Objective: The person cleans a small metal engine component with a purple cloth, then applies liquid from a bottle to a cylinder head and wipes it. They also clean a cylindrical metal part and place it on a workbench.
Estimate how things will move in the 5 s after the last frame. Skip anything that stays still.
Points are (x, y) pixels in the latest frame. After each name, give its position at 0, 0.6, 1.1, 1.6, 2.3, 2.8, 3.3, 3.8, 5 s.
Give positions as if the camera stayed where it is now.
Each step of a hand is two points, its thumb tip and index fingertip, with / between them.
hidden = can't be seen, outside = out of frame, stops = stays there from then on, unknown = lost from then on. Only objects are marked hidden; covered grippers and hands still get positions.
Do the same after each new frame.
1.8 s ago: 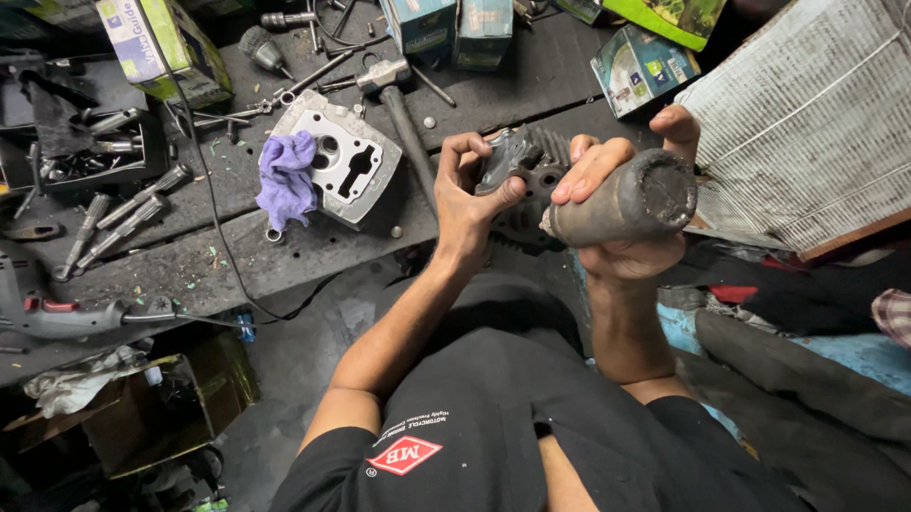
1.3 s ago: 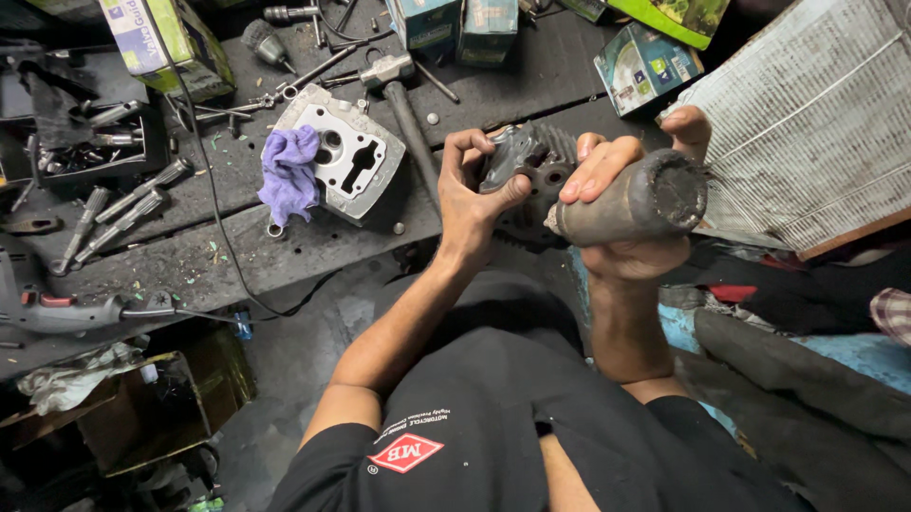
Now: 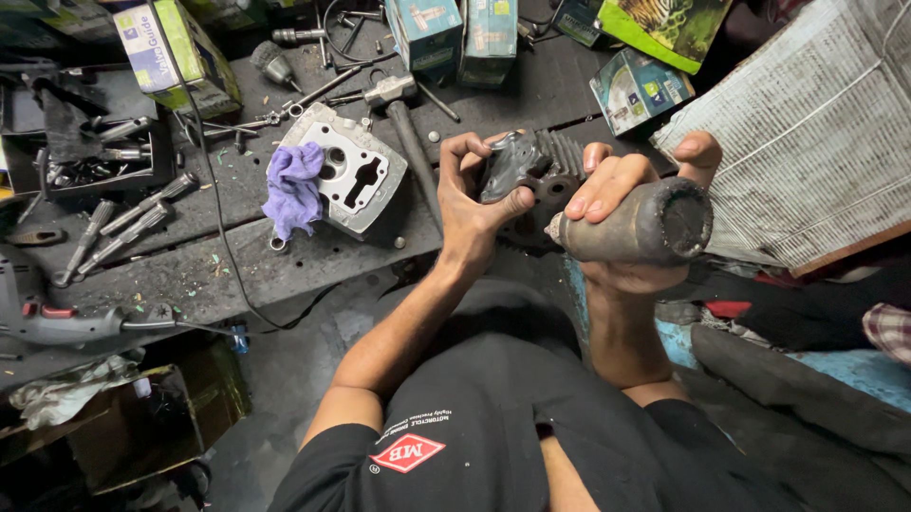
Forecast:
black finned engine cylinder block: (534, 185) (380, 113) (299, 219) (280, 165) (286, 95) (357, 106) (396, 88) (414, 99) (411, 84)
grimy oil squeeze bottle: (636, 223) (580, 34) (538, 63) (564, 75) stops
left hand: (536, 196)/(484, 152) (457, 261)/(354, 170) (403, 365)/(282, 275) (368, 345)/(242, 242) (235, 240)/(185, 146) (390, 214)/(241, 147) (443, 163)/(332, 114) (449, 157)/(349, 118) (447, 137)/(338, 101)
right hand: (613, 259)/(689, 145) (600, 74)/(597, 7) (537, 85)/(535, 70) (538, 185)/(539, 177) (534, 323)/(525, 317) (516, 263)/(506, 207) (412, 196)/(412, 178) (418, 217)/(418, 204) (411, 204)/(400, 135)

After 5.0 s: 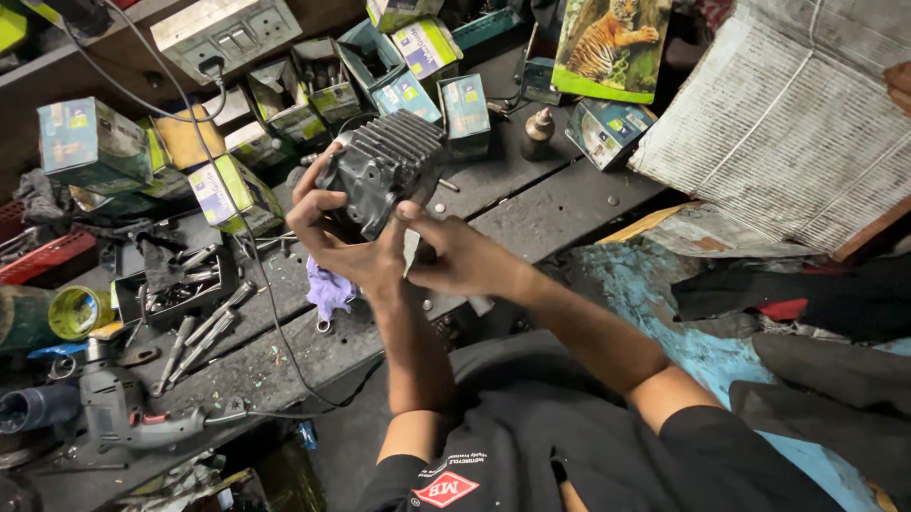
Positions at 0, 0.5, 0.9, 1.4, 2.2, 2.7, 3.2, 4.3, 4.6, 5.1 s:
black finned engine cylinder block: (382, 171) (355, 175) (348, 175) (381, 297) (408, 334) (404, 340) (409, 340) (386, 340) (397, 339) (423, 302)
left hand: (414, 202)/(334, 195) (397, 223)/(315, 224) (381, 220)/(300, 225) (294, 292)/(340, 222) (358, 295)/(413, 279) (341, 323)/(399, 289) (354, 307)/(415, 288) (339, 309)/(390, 290) (352, 304)/(398, 284) (368, 280)/(420, 249)
right hand: (413, 262)/(392, 210) (416, 258)/(382, 204) (407, 255)/(378, 204) (545, 280)/(492, 247) (488, 341)/(483, 323) (509, 342)/(458, 329) (489, 390)/(476, 385) (472, 372)/(461, 361) (489, 341)/(443, 328) (547, 296)/(495, 275)

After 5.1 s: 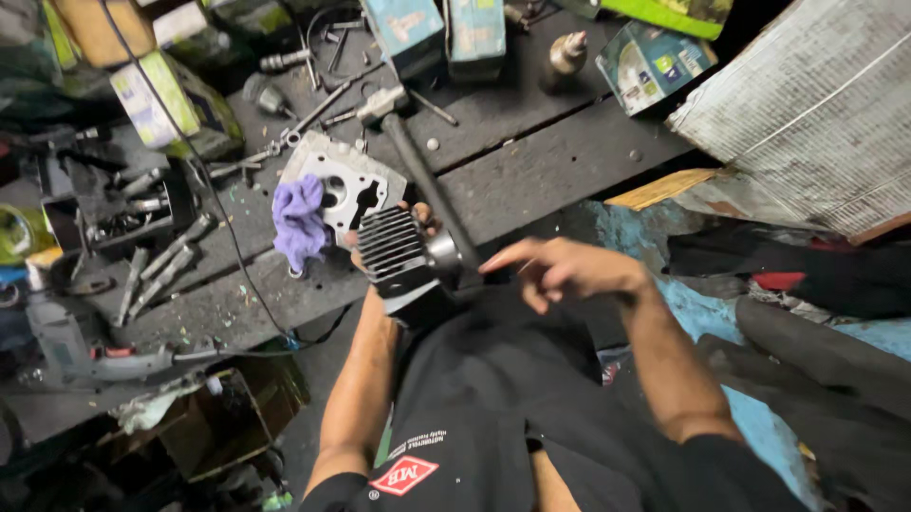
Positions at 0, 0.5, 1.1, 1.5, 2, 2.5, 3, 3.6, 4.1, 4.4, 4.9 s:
black finned engine cylinder block: (404, 265) (494, 162) (506, 168) (505, 154) (498, 168) stops
purple cloth: (299, 220) (299, 220) (299, 220) (299, 220) (299, 220) (351, 310) (345, 412) outside outside outside outside
left hand: (341, 237)/(404, 204) (522, 184)/(506, 118) (486, 143)/(479, 128) (495, 168)/(478, 137) (380, 170)/(352, 149) (315, 338)/(317, 329) (341, 462)/(333, 445) outside outside outside outside
right hand: (545, 286)/(489, 253) (586, 241)/(574, 224) (569, 220)/(579, 183) (511, 198)/(556, 131) (502, 197)/(548, 134) (452, 295)/(430, 228) (327, 403)/(278, 348) outside outside outside outside

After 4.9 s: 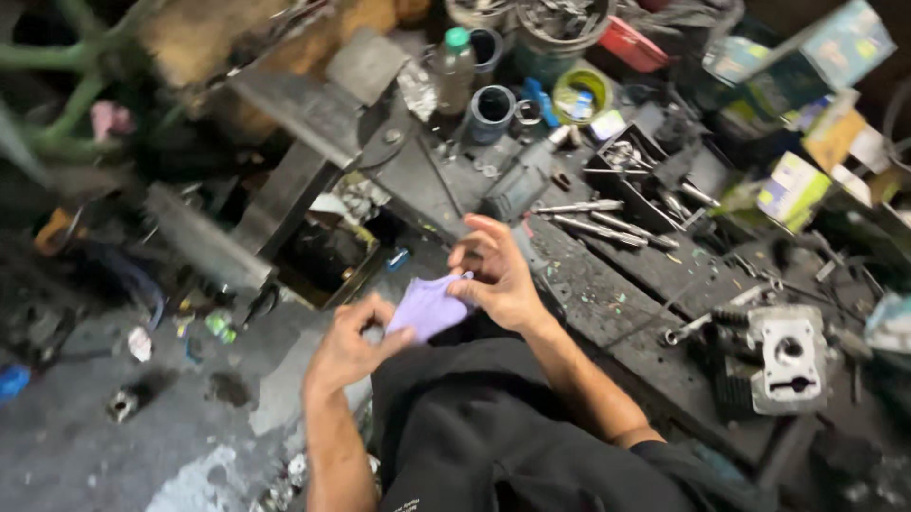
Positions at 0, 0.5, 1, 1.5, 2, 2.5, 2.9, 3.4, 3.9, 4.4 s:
purple cloth: (428, 307) (434, 272) (429, 276) (407, 320) (471, 332) (530, 420) (537, 412) (444, 378) (248, 363) outside
left hand: (406, 330)/(393, 325) (425, 258)/(437, 250) (438, 258)/(453, 264) (422, 281)/(429, 304) (469, 385)/(498, 354) (527, 455)/(563, 421) (533, 483)/(564, 452) (481, 489)/(464, 428) (258, 439)/(203, 394) outside
right hand: (451, 294)/(467, 218) (460, 260)/(494, 205) (423, 301)/(431, 260) (389, 381)/(398, 354) (499, 419)/(505, 392) (559, 441)/(545, 402) (572, 428)/(538, 394) (470, 397)/(423, 366) (232, 385)/(200, 380) (53, 509)/outside

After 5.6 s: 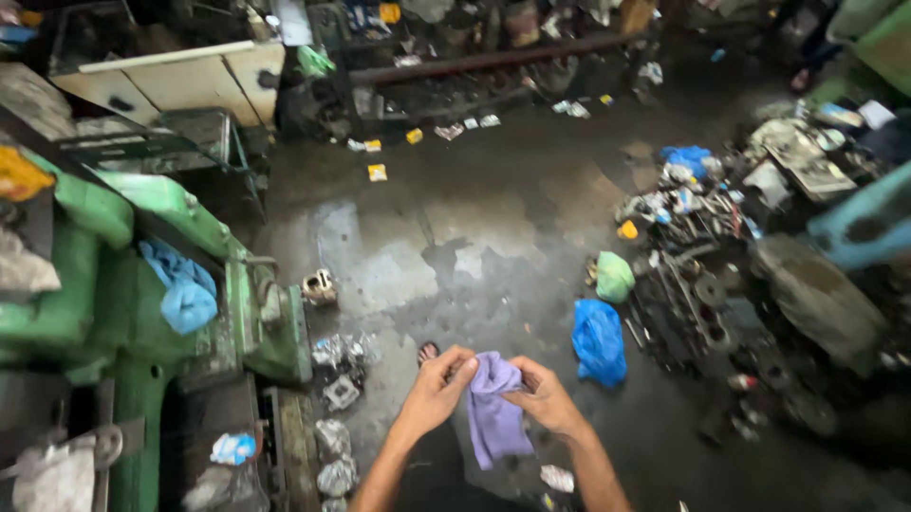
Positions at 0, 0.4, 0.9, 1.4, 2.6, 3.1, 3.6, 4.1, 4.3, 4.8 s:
purple cloth: (495, 407) (425, 258) (446, 150) (444, 47) outside outside outside outside outside outside
left hand: (474, 363)/(476, 365) (414, 189)/(415, 193) (472, 132)/(475, 124) (469, 25)/(474, 6) (253, 43)/(252, 51) (262, 62)/(275, 76) (270, 15)/(276, 7) (278, 19)/(282, 18) (278, 14)/(284, 13) outside
right hand: (500, 396)/(500, 368) (460, 258)/(462, 246) (465, 174)/(456, 177) (449, 37)/(434, 43) outside outside outside outside outside outside

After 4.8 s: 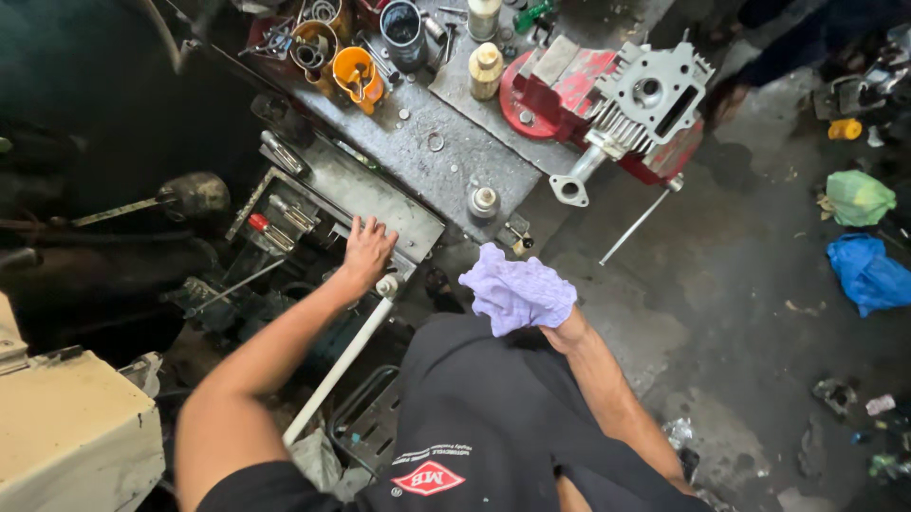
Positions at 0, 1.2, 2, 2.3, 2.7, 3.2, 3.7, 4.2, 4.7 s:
purple cloth: (518, 292) (543, 255) (559, 233) (556, 240) (561, 256) (578, 253) (588, 246) (589, 217) (582, 245)
small silver piston: hidden (519, 259) (532, 264) (546, 281) (532, 250) (532, 226) (548, 229) (564, 245) (459, 177)
left hand: (385, 258)/(393, 235) (512, 278)/(494, 216) (532, 282)/(531, 227) (546, 296)/(548, 242) (538, 270)/(533, 217) (535, 243)/(485, 162) (550, 247)/(533, 195) (554, 256)/(548, 221) (482, 205)/(410, 156)
right hand: (528, 281)/(502, 272) (522, 257)/(519, 224) (539, 239)/(535, 202) (542, 262)/(548, 222) (541, 264)/(545, 228) (581, 252)/(544, 236) (616, 224)/(571, 195) (575, 239)/(571, 203) (662, 232)/(599, 194)

